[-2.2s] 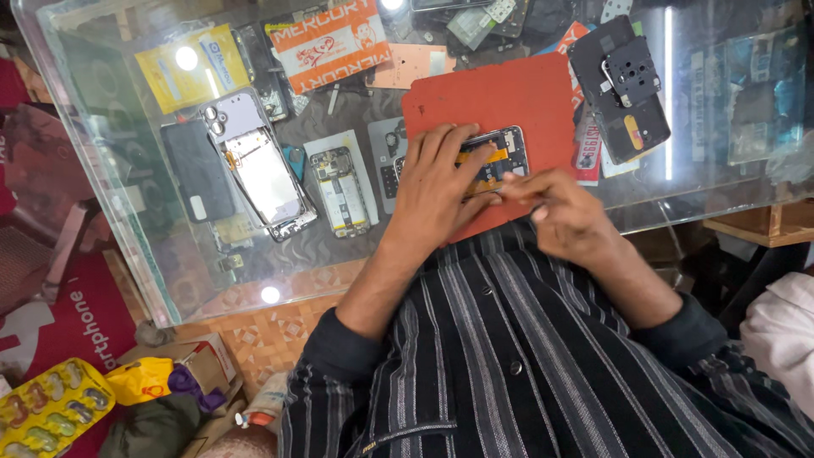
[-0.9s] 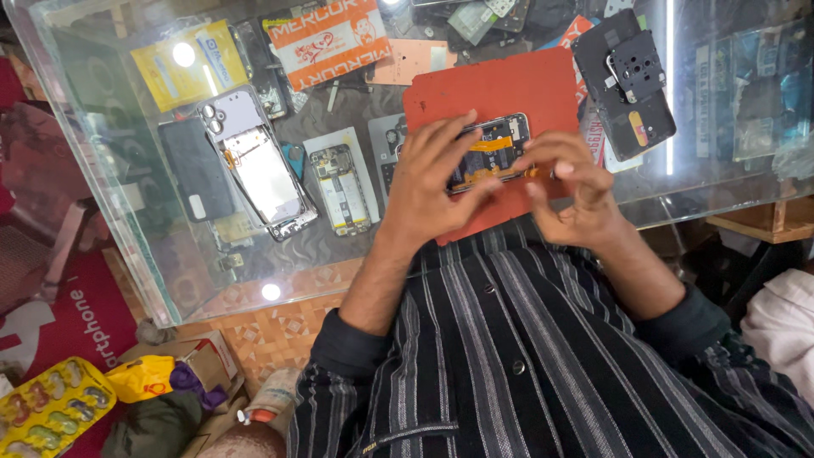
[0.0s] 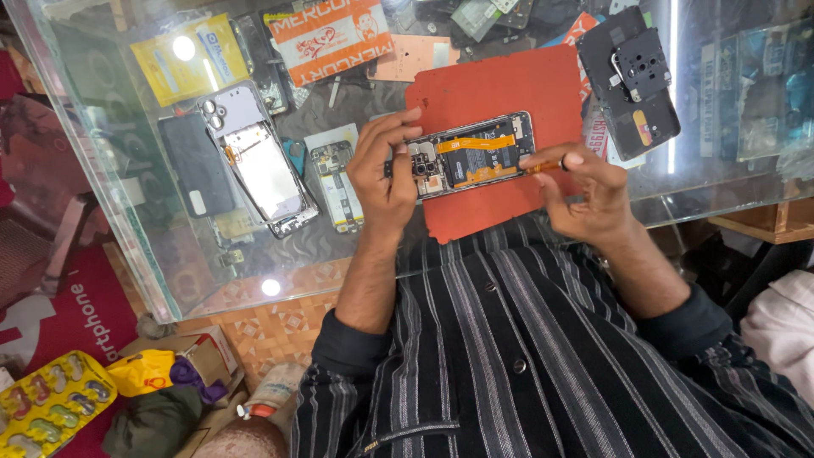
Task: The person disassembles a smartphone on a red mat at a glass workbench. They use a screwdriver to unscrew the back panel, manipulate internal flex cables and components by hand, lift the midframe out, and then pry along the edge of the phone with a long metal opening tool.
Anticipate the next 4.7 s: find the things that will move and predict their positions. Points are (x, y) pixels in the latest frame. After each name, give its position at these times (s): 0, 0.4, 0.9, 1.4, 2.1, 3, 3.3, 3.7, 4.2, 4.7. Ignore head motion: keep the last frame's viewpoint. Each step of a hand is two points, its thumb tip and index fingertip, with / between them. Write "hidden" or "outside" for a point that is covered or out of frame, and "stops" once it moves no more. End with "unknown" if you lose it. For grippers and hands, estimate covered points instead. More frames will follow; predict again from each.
opened smartphone: (466, 156) (465, 155) (464, 153) (464, 154) (467, 156) (476, 137) (462, 141) (479, 173) (485, 187) (486, 189)
orange screwdriver: (544, 167) (548, 170) (549, 174) (552, 169) (547, 171) (600, 92) stops
black phone battery: (481, 155) (481, 153) (481, 152) (481, 153) (482, 154) (492, 141) (466, 162) (478, 195) (482, 206) (483, 207)
left hand: (401, 146)/(414, 132) (400, 151)/(414, 135) (399, 152)/(407, 136) (401, 155)/(407, 138) (409, 156)/(411, 138) (448, 164)/(412, 99) (455, 165)/(438, 113) (466, 195)/(452, 136) (472, 206)/(459, 141) (470, 203)/(460, 140)
right hand: (536, 176)/(570, 158) (523, 177)/(575, 161) (527, 179)/(577, 170) (530, 173)/(580, 162) (533, 185)/(571, 177) (515, 132)/(508, 98) (501, 154)/(496, 129) (510, 157)/(507, 142) (509, 165)/(512, 158) (511, 166)/(516, 154)

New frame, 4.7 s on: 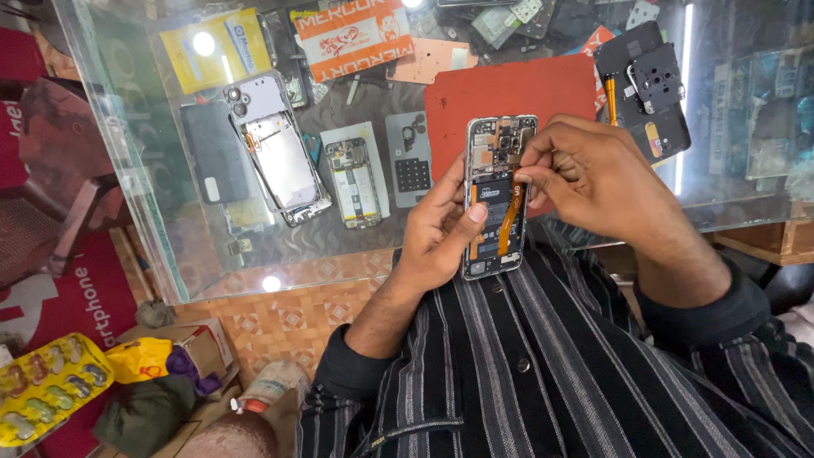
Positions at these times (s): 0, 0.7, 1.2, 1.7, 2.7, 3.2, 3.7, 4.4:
opened smartphone: (497, 196) (483, 171) (490, 167) (461, 142) (497, 177) (472, 166) (452, 169) (450, 165)
black phone battery: (493, 214) (483, 188) (489, 184) (469, 159) (499, 204) (473, 184) (457, 186) (458, 186)
left hand: (481, 208)/(474, 148) (475, 180)/(455, 121) (484, 184)/(484, 148) (497, 191)/(462, 119) (517, 237)/(492, 152) (489, 222)/(465, 141) (477, 224)/(444, 147) (483, 229)/(434, 149)
right hand: (523, 175)/(529, 164) (522, 213)/(532, 188) (515, 179)/(525, 159) (520, 278)/(523, 264) (517, 180)/(528, 167) outside unknown

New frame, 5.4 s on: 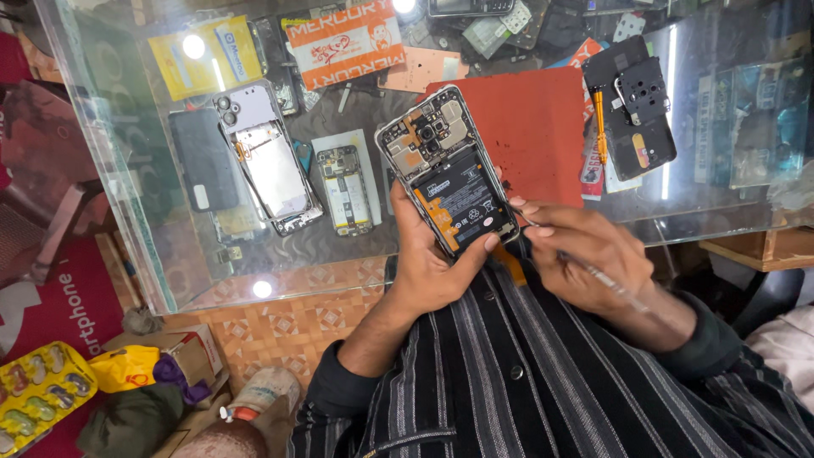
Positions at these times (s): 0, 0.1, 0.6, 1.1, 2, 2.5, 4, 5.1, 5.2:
opened smartphone: (446, 172) (446, 172) (455, 174) (477, 174) (463, 151) (463, 163) (492, 189) (394, 163) (403, 160)
long metal opening tool: (595, 274) (578, 283) (630, 188) (603, 228) (567, 179) (776, 77) (589, 116) stops
black phone battery: (458, 196) (458, 197) (465, 200) (479, 203) (500, 208) (733, 121) (726, 119) stops
left hand: (490, 235)/(425, 161) (492, 234)/(427, 164) (495, 242)/(432, 159) (486, 261)/(455, 161) (483, 232)/(444, 142) (406, 184)/(453, 136) (462, 223)/(470, 163) (362, 184)/(404, 131) (374, 178)/(392, 118)
right hand: (528, 226)/(547, 221) (523, 227)/(534, 226) (558, 198)/(569, 188) (528, 242)/(536, 229) (526, 196)/(530, 195) (752, 94)/(766, 81) (500, 176)/(512, 149) (614, 148)/(627, 146) (594, 155)/(612, 147)

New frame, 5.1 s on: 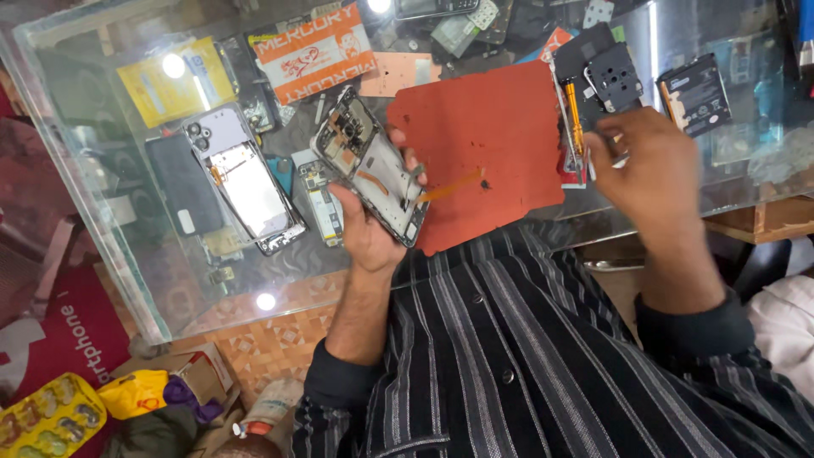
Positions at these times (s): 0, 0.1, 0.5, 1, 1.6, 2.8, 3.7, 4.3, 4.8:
opened smartphone: (370, 169) (379, 166) (407, 161) (418, 145) (412, 157) (455, 187) (465, 187) (470, 173) (471, 174)
long metal opening tool: (561, 112) (561, 112) (561, 98) (572, 71) (621, 108) (620, 213) (608, 224) (635, 141) (623, 127)
left hand: (338, 194)/(378, 136) (350, 187)/(364, 124) (443, 164)/(392, 136) (410, 127)/(379, 103) (447, 135)/(386, 114) (502, 180)/(448, 162) (510, 177)/(449, 167) (518, 178)/(460, 151) (503, 167)/(480, 167)
right hand: (592, 133)/(604, 130) (573, 142)/(590, 132) (565, 133)/(574, 126) (578, 110)/(595, 111) (623, 131)/(631, 102) (569, 186)/(596, 155) (556, 176)/(583, 156) (565, 150)/(579, 140) (547, 145)/(563, 146)

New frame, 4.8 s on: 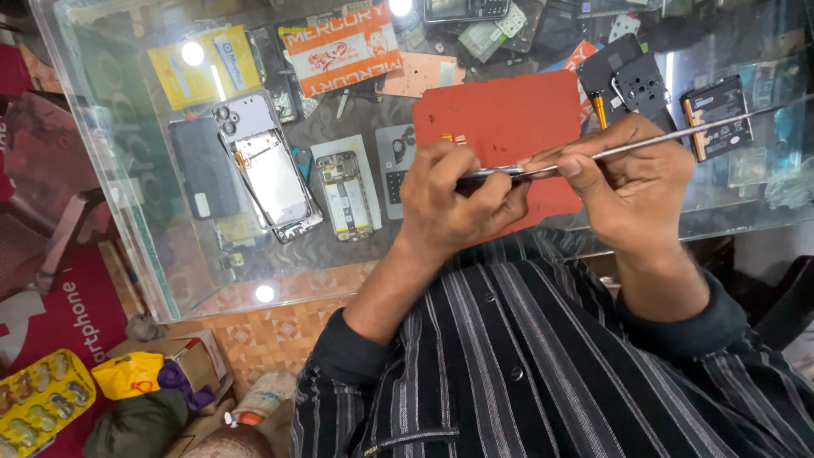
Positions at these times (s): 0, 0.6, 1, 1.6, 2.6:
opened smartphone: (490, 179) (458, 175) (454, 182) (448, 182) (480, 166)
long metal opening tool: (649, 141) (601, 146) (581, 163) (564, 164) (612, 177)
left hand: (521, 175)/(499, 173) (477, 160)/(450, 138) (467, 135)/(439, 137) (456, 128)/(434, 128) (479, 139)/(452, 141)
right hand: (567, 156)/(583, 158) (522, 145)/(538, 142) (503, 156)/(514, 156) (500, 156)/(505, 161) (532, 165)/(543, 163)

